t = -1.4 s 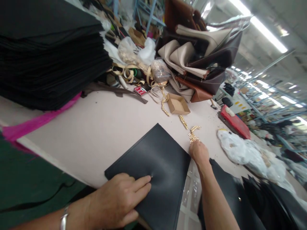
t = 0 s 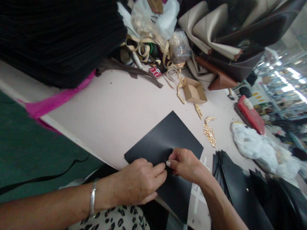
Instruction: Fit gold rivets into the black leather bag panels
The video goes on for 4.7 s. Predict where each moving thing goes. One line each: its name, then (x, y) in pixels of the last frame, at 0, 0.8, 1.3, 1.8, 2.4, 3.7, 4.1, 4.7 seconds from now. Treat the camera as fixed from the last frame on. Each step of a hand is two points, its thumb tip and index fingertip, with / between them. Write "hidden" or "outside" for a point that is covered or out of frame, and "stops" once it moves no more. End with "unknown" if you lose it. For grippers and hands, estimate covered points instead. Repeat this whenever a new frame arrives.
black leather panel: (168, 152) (159, 145) (267, 184) (253, 205) (253, 205) hidden hidden hidden
gold rivet cap: (168, 163) (162, 156) (257, 169) hidden hidden hidden hidden hidden
right hand: (170, 163)/(170, 164) (187, 137)/(193, 126) outside/(301, 201) unknown

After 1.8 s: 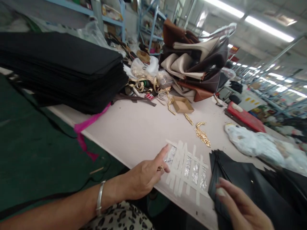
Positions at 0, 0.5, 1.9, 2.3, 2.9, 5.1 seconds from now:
batch of plain black panels: hidden hidden (68, 62) (68, 62) (73, 67) (133, 129)
gold rivet post: hidden (152, 162) hidden hidden hidden (77, 121)
left hand: (162, 173)/(168, 147) (156, 154)/(160, 154) unknown

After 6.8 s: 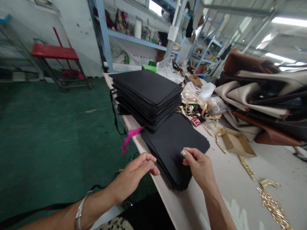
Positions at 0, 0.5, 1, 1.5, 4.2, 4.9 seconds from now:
black leather panel: (175, 144) (173, 154) (185, 185) (197, 210) hidden (220, 211)
gold rivet cap: hidden hidden hidden hidden (263, 191) outside
gold rivet post: (183, 152) (182, 148) (197, 182) (193, 199) hidden hidden
left hand: (154, 160)/(156, 163) (158, 163)/(155, 162) (165, 192)/(170, 174) (178, 198)/(163, 163) unknown
right hand: (184, 151)/(183, 151) (185, 149)/(179, 145) (198, 181)/(195, 178) (195, 198)/(191, 196) (256, 194)/(260, 194) outside

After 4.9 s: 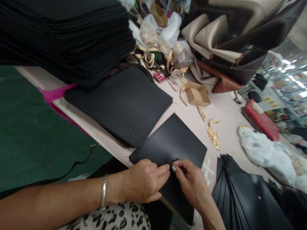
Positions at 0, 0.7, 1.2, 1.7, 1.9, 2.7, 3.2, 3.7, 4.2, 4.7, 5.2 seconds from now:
black leather panel: (173, 152) (171, 151) (173, 148) (184, 166) (197, 180) (254, 214) (247, 206) (253, 214) (264, 223) (260, 221) (251, 214)
stack of riveted black panels: (242, 198) (242, 198) (242, 198) (242, 198) (242, 198) (242, 198) (240, 212) (246, 219) (257, 228) (254, 224) (245, 219)
gold rivet cap: (173, 166) (171, 165) (172, 162) (182, 178) (195, 189) outside (252, 217) (259, 226) outside outside (256, 224)
left hand: (162, 195)/(169, 175) (160, 195)/(168, 176) (156, 177)/(170, 177) (173, 195)/(185, 198) (188, 222)/(199, 223) (235, 205)/(221, 179) (241, 195)/(224, 179) (247, 206)/(238, 199) (259, 207)/(239, 199) (250, 208)/(236, 197) unknown
right hand: (176, 167)/(172, 167) (174, 164)/(171, 166) (172, 163)/(172, 162) (211, 181)/(211, 167) (227, 192)/(227, 168) (292, 225)/(291, 216) (277, 221)/(273, 216) outside outside outside outside

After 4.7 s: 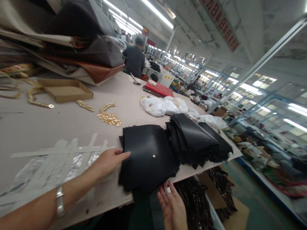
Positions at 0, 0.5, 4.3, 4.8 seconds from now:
black leather panel: (150, 153) (149, 154) (214, 134) hidden
stack of riveted black panels: (148, 160) (148, 161) (215, 138) hidden
gold rivet cap: (154, 156) (154, 157) (225, 135) hidden
right hand: (170, 190)/(170, 182) (172, 189)/(171, 180) (228, 138)/(241, 143) unknown

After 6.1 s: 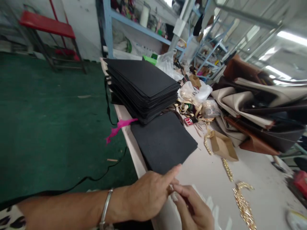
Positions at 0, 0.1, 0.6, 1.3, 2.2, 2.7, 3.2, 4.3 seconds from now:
black leather panel: (164, 141) (164, 141) (164, 162) (170, 184) outside (193, 221) (191, 220) (199, 218)
gold rivet post: (171, 187) (179, 174) (167, 153) (168, 182) hidden hidden hidden hidden
left hand: (167, 192)/(181, 168) (160, 179)/(169, 162) (140, 163)/(139, 159) (159, 190)/(161, 189) (180, 223)/(205, 200) outside outside outside
right hand: (179, 194)/(175, 188) (180, 175)/(177, 172) (170, 153)/(166, 151) (169, 183)/(168, 181) unknown

